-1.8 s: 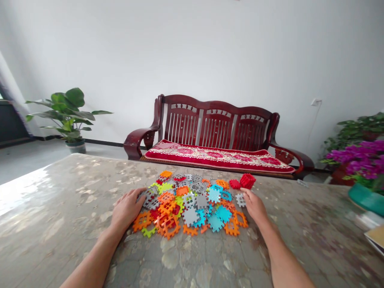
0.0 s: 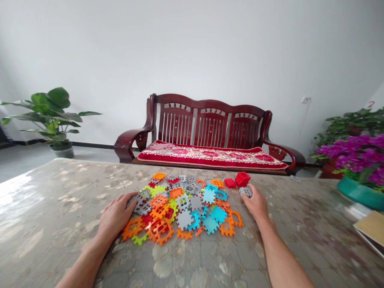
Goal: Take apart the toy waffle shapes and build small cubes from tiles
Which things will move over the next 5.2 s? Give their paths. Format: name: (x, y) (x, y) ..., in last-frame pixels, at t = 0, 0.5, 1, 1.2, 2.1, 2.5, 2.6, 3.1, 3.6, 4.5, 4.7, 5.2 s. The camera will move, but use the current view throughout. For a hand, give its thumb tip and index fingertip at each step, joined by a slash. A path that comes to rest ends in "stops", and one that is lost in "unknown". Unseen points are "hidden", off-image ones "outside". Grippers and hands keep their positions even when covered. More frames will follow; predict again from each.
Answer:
gray window waffle tile: (184, 202) (184, 202) (184, 202) (184, 202) (184, 202) (184, 202) (184, 203) (195, 195) (240, 199) (237, 203) (237, 203) (237, 200)
right hand: (244, 193)/(248, 185) (245, 193)/(249, 185) (245, 194)/(248, 185) (244, 193)/(248, 186) (211, 198)/(208, 190) (186, 207)/(182, 190) (184, 206)/(179, 191) (195, 196)/(189, 188) (244, 196)/(241, 192) (241, 207)/(241, 193) (238, 207)/(240, 191) (237, 202)/(240, 190)

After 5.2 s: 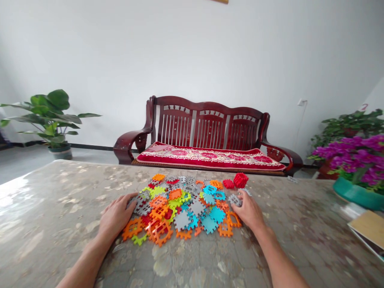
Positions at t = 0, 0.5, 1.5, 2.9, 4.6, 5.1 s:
gray window waffle tile: (235, 200) (244, 189) (244, 191) (244, 191) (244, 191) hidden
solid gray waffle tile: (182, 220) (182, 220) (182, 220) (182, 220) (232, 200) (247, 188)
right hand: (235, 202)/(238, 190) (244, 190)/(254, 182) (242, 193)/(253, 186) (181, 231)/(177, 206) (232, 205)/(229, 192) (244, 190)/(251, 185)

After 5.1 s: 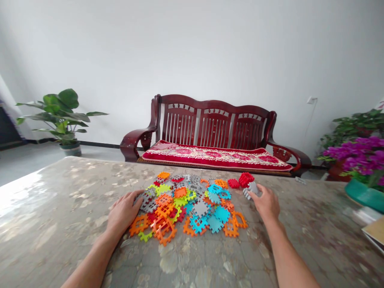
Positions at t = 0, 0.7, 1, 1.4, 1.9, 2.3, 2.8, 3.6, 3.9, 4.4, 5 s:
solid gray waffle tile: (253, 188) (249, 191) (249, 190) (250, 191) (250, 190) (249, 190) (255, 187) (239, 197) stops
right hand: (250, 190)/(256, 185) (249, 193)/(254, 189) (250, 193)/(256, 188) (248, 195)/(255, 189) (252, 192)/(257, 185) (249, 193)/(257, 187) (255, 189)/(261, 185) (238, 199)/(236, 194) (239, 198)/(238, 196) (240, 194)/(238, 196) (206, 196)/(204, 195)

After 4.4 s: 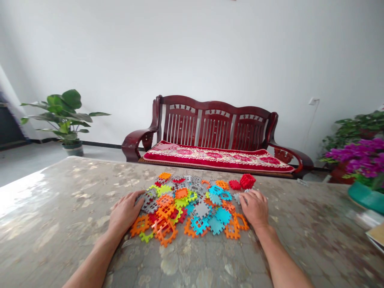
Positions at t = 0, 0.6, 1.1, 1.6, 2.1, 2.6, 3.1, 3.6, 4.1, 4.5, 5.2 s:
gray window waffle tile: (199, 190) (199, 190) (198, 192) (204, 189) (221, 190) (229, 187) (228, 203) (235, 200) (238, 195) (256, 189) (252, 192)
right hand: (241, 196)/(240, 197) (207, 197)/(206, 196) (198, 200)/(196, 188) (209, 185)/(209, 183) (227, 189)/(228, 187) (233, 187)/(233, 182) (232, 190)/(228, 187) (233, 207)/(233, 197) (237, 199)/(236, 191) (254, 190)/(261, 185) (249, 193)/(259, 187)

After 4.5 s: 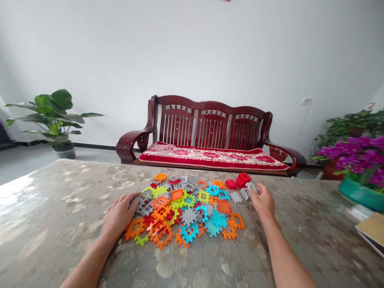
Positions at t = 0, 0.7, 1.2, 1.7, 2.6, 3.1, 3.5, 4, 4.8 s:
right hand: (250, 189)/(256, 183) (245, 192)/(255, 186) (246, 194)/(255, 187) (245, 194)/(254, 187) (249, 191)/(254, 187) (238, 193)/(234, 190) (226, 197)/(221, 194) (233, 193)/(230, 190) (229, 194)/(225, 192)

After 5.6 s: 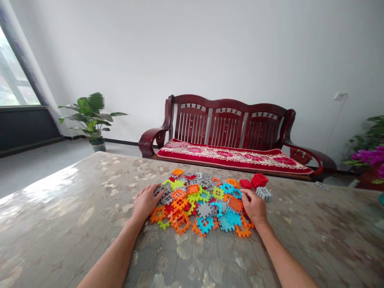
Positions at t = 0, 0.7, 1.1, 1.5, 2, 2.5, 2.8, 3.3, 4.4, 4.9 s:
gray open-frame waffle tile: (164, 190) (163, 191) (164, 190) (166, 191) (194, 191) (208, 196) (210, 197) (218, 191) (263, 190) (263, 190)
left hand: (163, 190)/(161, 185) (164, 193)/(162, 184) (166, 191)/(164, 183) (168, 189)/(167, 187) (188, 197)/(192, 194) (200, 207)/(207, 199) (201, 209)/(207, 201) (198, 207)/(204, 201) (153, 188)/(155, 184) (154, 188)/(155, 185)
right hand: (243, 194)/(240, 191) (244, 194)/(239, 191) (244, 194)/(240, 192) (245, 194)/(240, 192) (240, 196)/(234, 193) (212, 198)/(211, 189) (205, 202)/(209, 188) (218, 196)/(220, 181) (263, 193)/(272, 186) (264, 195)/(271, 187)

